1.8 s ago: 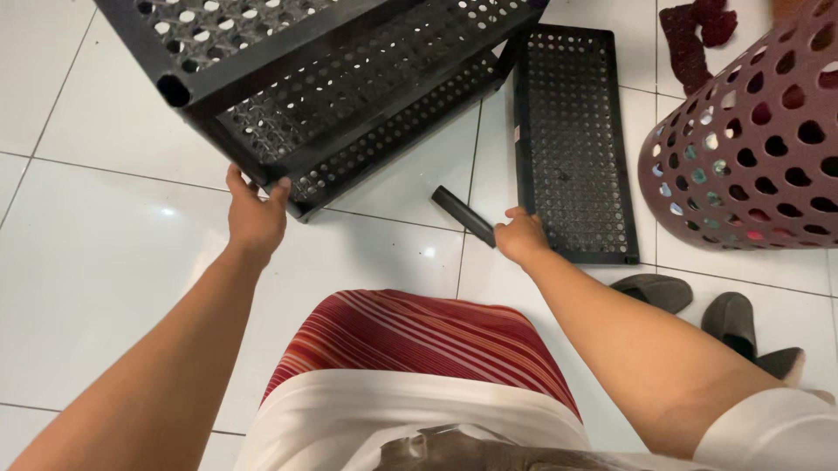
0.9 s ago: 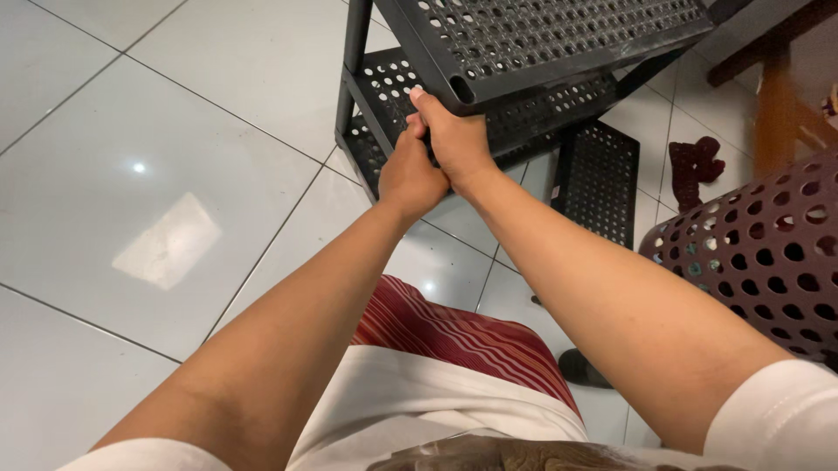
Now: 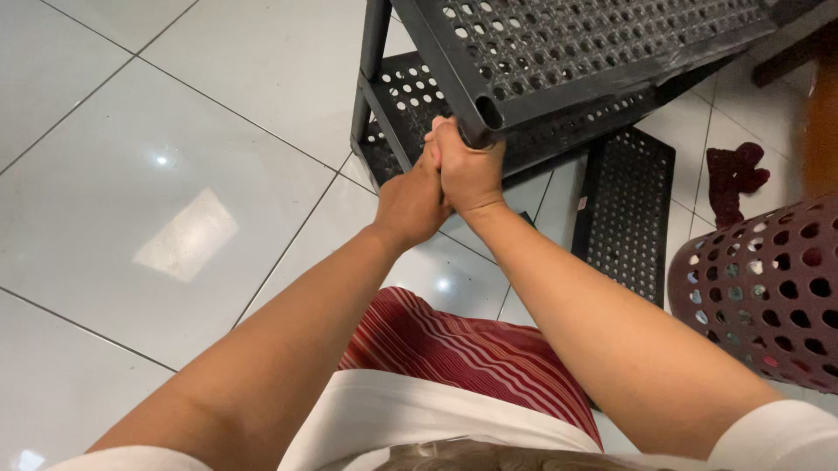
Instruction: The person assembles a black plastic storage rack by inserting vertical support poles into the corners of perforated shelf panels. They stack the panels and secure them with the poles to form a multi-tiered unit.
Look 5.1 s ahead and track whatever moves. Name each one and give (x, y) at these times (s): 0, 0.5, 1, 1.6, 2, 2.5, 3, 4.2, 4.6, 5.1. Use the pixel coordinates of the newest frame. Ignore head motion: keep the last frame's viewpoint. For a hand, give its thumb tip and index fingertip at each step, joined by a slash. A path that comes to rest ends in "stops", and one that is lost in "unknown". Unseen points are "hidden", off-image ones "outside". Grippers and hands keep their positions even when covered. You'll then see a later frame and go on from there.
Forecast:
black plastic tiered rack: (537, 85) (520, 88) (562, 109) (567, 103) (541, 96) (531, 89) (528, 70) (505, 71) (490, 81) (490, 81)
black plastic support pole: (525, 220) (525, 220) (525, 220) (525, 220) (525, 220) (525, 220) (525, 220) (525, 220) (525, 220) (569, 222)
left hand: (457, 194)/(441, 147) (375, 178)/(352, 151) (420, 123)/(401, 77) (412, 105)/(400, 89) (397, 129)/(363, 116) (452, 184)/(430, 201) (402, 144)/(406, 148) (369, 45)/(346, 58) (386, 176)/(377, 166) (436, 182)/(433, 177)
right hand: (438, 124)/(437, 148) (470, 174)/(488, 200) (426, 71)/(429, 91) (403, 61)/(422, 74) (404, 166)/(406, 145) (496, 197)/(496, 194) (463, 163)/(456, 149) (519, 202)/(520, 197) (526, 276)/(532, 260) (517, 271)/(513, 271)

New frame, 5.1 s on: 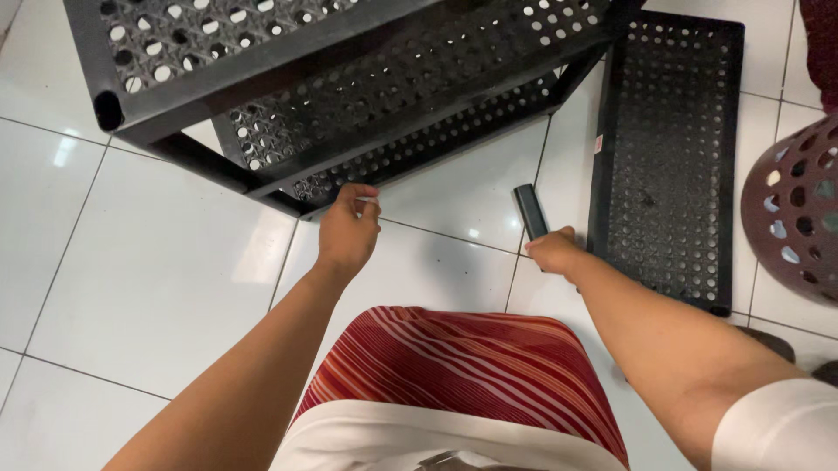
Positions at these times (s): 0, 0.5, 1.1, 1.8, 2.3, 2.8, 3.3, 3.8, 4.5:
black plastic tiered rack: (354, 79) (354, 79) (354, 79) (389, 118) (365, 100) (340, 132) stops
black plastic support pole: (532, 218) (557, 180) (314, 82) (160, 152) outside outside outside outside outside
left hand: (374, 203)/(375, 195) (499, 171)/(477, 159) (322, 29)/(298, 39) (145, 244)/(199, 237) (55, 220)/(156, 195) outside/(13, 128) outside outside outside
right hand: (532, 250)/(530, 248) (574, 205)/(561, 220) (328, 107)/(365, 58) (158, 117)/(194, 126) (3, 169)/(5, 129) outside outside (18, 196)/(52, 184) outside/(19, 195)

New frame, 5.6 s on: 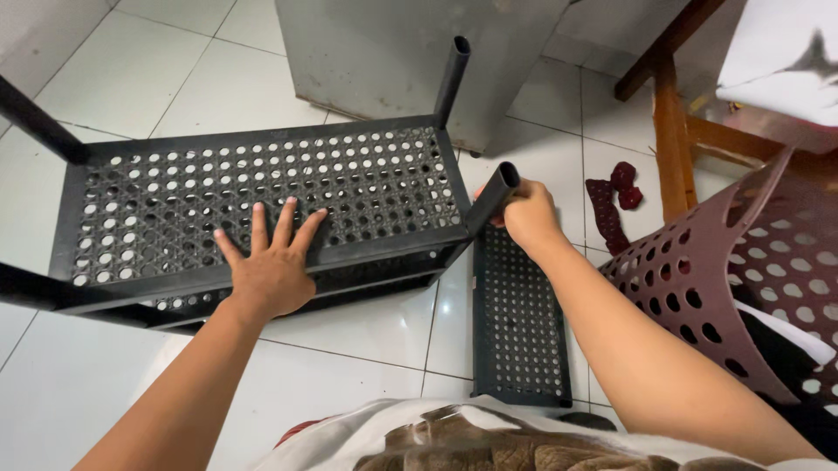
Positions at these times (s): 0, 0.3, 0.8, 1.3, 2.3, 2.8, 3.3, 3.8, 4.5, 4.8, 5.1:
black plastic tiered rack: (262, 216) (262, 224) (262, 224) (262, 224) (262, 224) (298, 226) (284, 207) (304, 193) (333, 202) stops
black perforated shelf panel: (519, 314) (519, 314) (519, 314) (519, 314) (519, 314) (519, 314) (519, 314) (519, 314) (519, 314) (566, 275) (567, 267)
left hand: (310, 278)/(323, 209) (438, 164)/(428, 152) (523, 160)/(530, 176) (413, 170)/(402, 153) (496, 96)/(494, 93) (434, 286)/(419, 204) (426, 245)/(406, 179) (432, 211)/(430, 165) (420, 319)/(423, 283) (409, 337)/(408, 305) (424, 301)/(402, 270)
right hand: (504, 199)/(483, 187) (466, 156)/(454, 165) (478, 190)/(480, 185) (460, 202)/(473, 241) (458, 108)/(472, 110) (501, 64)/(493, 56) (551, 162)/(523, 178) (556, 323)/(557, 330) (564, 381)/(560, 397) (585, 360)/(551, 379) (569, 378)/(560, 369)

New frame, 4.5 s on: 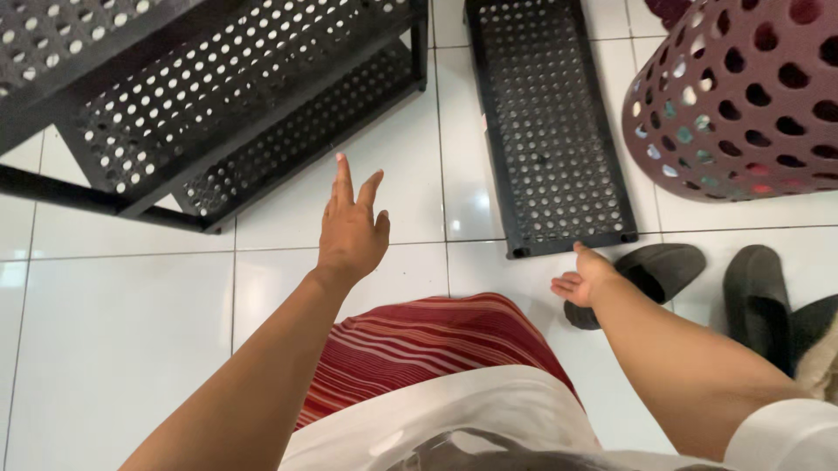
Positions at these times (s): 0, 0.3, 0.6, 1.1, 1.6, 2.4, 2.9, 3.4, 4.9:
black plastic tiered rack: (209, 98) (209, 98) (209, 98) (160, 81) (45, 91) outside stops
black perforated shelf panel: (550, 120) (564, 123) (565, 111) outside outside outside outside outside hidden
left hand: (381, 216)/(377, 172) (374, 238)/(368, 202) (380, 194)/(351, 161) (235, 75)/(247, 73) (70, 138)/(59, 151) outside outside outside (226, 39)/(315, 92)
right hand: (577, 244)/(575, 260) (601, 218)/(565, 243) (583, 240)/(573, 232) (601, 209)/(581, 222) (589, 35)/(575, 70) outside outside outside outside/(262, 34)

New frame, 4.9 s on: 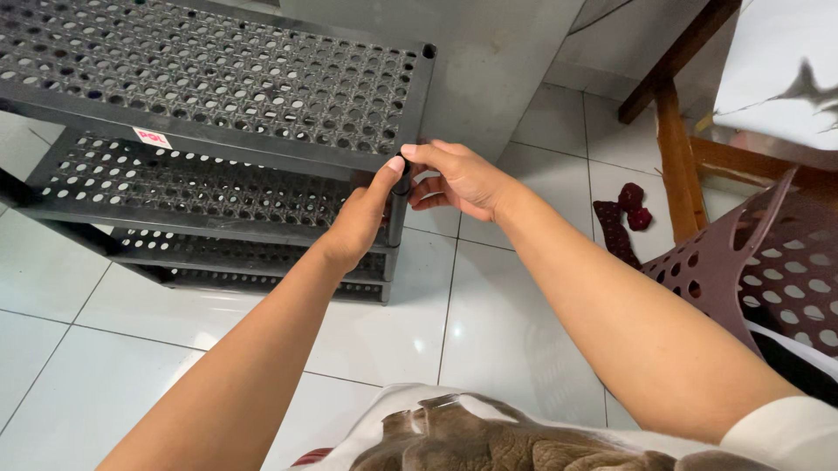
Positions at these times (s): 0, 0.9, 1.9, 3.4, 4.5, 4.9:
black plastic tiered rack: (216, 209) (202, 239) (217, 232) (198, 239) (232, 241) (232, 233)
black perforated shelf panel: (209, 81) (88, 78) (88, 78) (49, 32) (83, 38) (89, 35)
left hand: (394, 164)/(413, 200) (402, 275)/(399, 261) (223, 266)/(203, 300) (330, 178)/(312, 172) (60, 106)/(9, 131) (70, 113)/(101, 149)
right hand: (408, 148)/(407, 166) (434, 154)/(427, 131) (343, 168)/(326, 140) (317, 158)/(309, 145) (297, 121)/(306, 97) (291, 105)/(302, 110)

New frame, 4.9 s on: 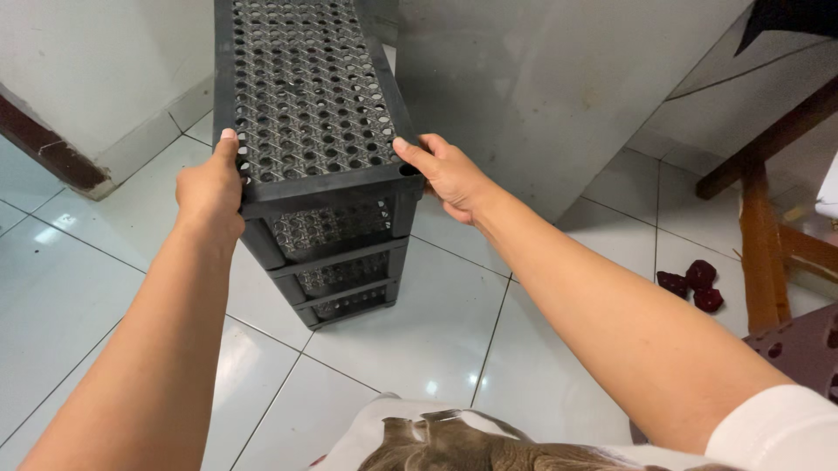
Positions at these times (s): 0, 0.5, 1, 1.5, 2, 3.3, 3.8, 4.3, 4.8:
black plastic tiered rack: (334, 242) (335, 246) (353, 224) (356, 226) (343, 198) (362, 231) stops
black perforated shelf panel: (312, 85) (307, 87) (341, 96) (335, 118) (355, 76) (335, 83) (336, 90) (341, 94) (367, 98)
left hand: (231, 129)/(240, 159) (212, 131)/(234, 152) (335, 204)/(337, 175) (359, 211)/(335, 201) (349, 209)/(331, 202) (314, 154)/(327, 170) (322, 159)/(330, 179) (325, 162)/(327, 185) (330, 157)/(329, 148)
right hand: (400, 144)/(401, 148) (396, 185)/(409, 128) (434, 167)/(421, 206) (369, 178)/(367, 195) (398, 119)/(388, 142) (483, 107)/(477, 139) (474, 104)/(470, 126) (477, 114)/(467, 137) (490, 92)/(472, 113)

